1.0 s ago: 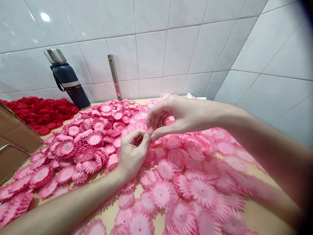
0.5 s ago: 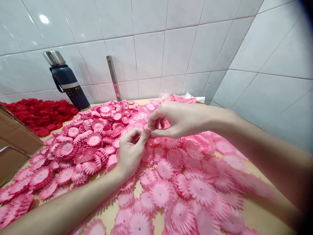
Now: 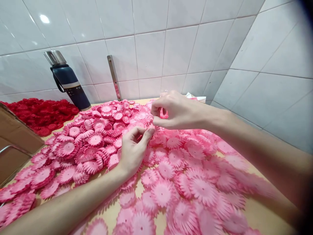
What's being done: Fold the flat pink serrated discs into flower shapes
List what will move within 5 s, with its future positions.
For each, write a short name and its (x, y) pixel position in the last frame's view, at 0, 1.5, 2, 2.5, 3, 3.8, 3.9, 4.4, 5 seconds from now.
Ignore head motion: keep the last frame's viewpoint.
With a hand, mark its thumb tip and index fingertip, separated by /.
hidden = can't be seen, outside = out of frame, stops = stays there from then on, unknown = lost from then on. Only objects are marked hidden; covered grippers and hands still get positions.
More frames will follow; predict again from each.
left hand: (154, 128)/(150, 139) (154, 130)/(152, 137) (153, 131)/(154, 139) (149, 129)/(149, 144) (149, 128)/(146, 145) (153, 129)/(152, 142) (152, 129)/(153, 139) (150, 128)/(150, 137) (152, 129)/(150, 141)
right hand: (157, 121)/(161, 122) (156, 128)/(150, 127) (156, 132)/(151, 131) (155, 133)/(155, 137) (155, 132)/(151, 137) (159, 128)/(164, 130) (157, 127)/(163, 129) (153, 118)/(159, 120) (151, 121)/(166, 125)

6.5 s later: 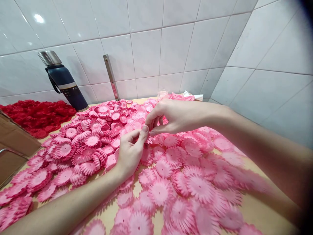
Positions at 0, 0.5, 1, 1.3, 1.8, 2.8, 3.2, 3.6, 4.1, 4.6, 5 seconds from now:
left hand: (149, 128)/(143, 146) (152, 129)/(144, 143) (150, 129)/(145, 143) (156, 134)/(151, 147) (151, 130)/(150, 138) (150, 129)/(149, 133) (147, 128)/(148, 140) (148, 128)/(149, 139) (150, 131)/(150, 140) (147, 128)/(147, 144) (146, 127)/(145, 144)
right hand: (153, 132)/(147, 137) (158, 125)/(157, 128) (152, 111)/(153, 114) (156, 99)/(163, 101) (151, 134)/(153, 133) (154, 125)/(149, 130) (150, 132)/(147, 134) (153, 129)/(148, 136) (154, 129)/(146, 136) (153, 132)/(150, 137) (152, 131)/(155, 137)

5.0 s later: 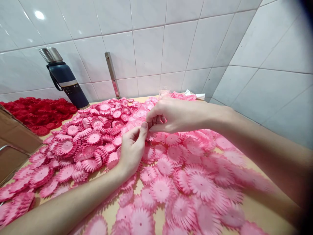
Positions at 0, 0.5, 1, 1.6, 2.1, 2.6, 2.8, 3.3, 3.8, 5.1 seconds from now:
small stack of pink serrated discs: (147, 129) (146, 127) (146, 126) (149, 130) (149, 131) (149, 131) (148, 130) (147, 127) (140, 121) hidden
left hand: (148, 125)/(147, 142) (149, 127)/(151, 135) (152, 127)/(149, 131) (152, 127)/(153, 139) (151, 125)/(151, 143) (149, 125)/(151, 143) (148, 125)/(150, 143) (148, 124)/(150, 135) (145, 123)/(144, 134) (144, 126)/(144, 125)
right hand: (154, 129)/(157, 135) (152, 129)/(146, 126) (156, 122)/(154, 124) (154, 127)/(151, 130) (154, 131)/(149, 135) (156, 129)/(156, 137) (160, 128)/(164, 135) (162, 122)/(162, 129) (155, 111)/(151, 116) (166, 150)/(164, 149)

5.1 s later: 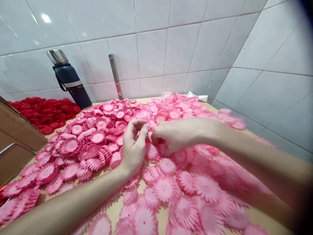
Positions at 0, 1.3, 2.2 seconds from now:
bunch of pink serrated discs: hidden (150, 158) (157, 130)
left hand: (148, 126)/(148, 125) (138, 123)/(141, 123) (155, 129)/(155, 133)
right hand: (169, 150)/(167, 149) (165, 152)/(164, 160) unknown

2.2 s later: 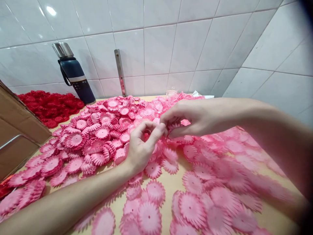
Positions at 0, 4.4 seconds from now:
heap of light pink serrated discs: (198, 183) (209, 197)
left hand: (162, 127)/(161, 130) (180, 211)/(179, 225)

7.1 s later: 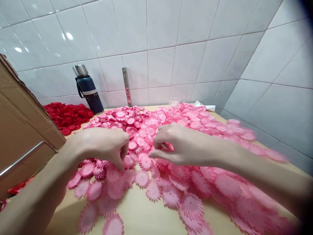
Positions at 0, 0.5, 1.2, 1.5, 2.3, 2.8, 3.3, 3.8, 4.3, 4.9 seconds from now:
layered pink serrated disc: hidden hidden hidden hidden hidden (152, 146) (156, 145) (168, 143) (156, 142) (156, 135)
left hand: (121, 165)/(116, 167) (129, 169)/(129, 170) (140, 151)/(137, 152) (135, 165)/(139, 161) (131, 146)/(136, 150) (150, 156)/(150, 149) (155, 152)/(151, 145) (150, 143)/(147, 136) (158, 147)/(152, 141) (152, 133)/(152, 139)
right hand: (151, 157)/(165, 158) (157, 158)/(150, 163) (148, 146)/(149, 153) (156, 159)/(164, 160) (158, 161)/(158, 158) (155, 152)/(158, 144) (163, 156)/(164, 143) (174, 154)/(168, 141) (162, 144)/(160, 147) (161, 145)/(161, 145)

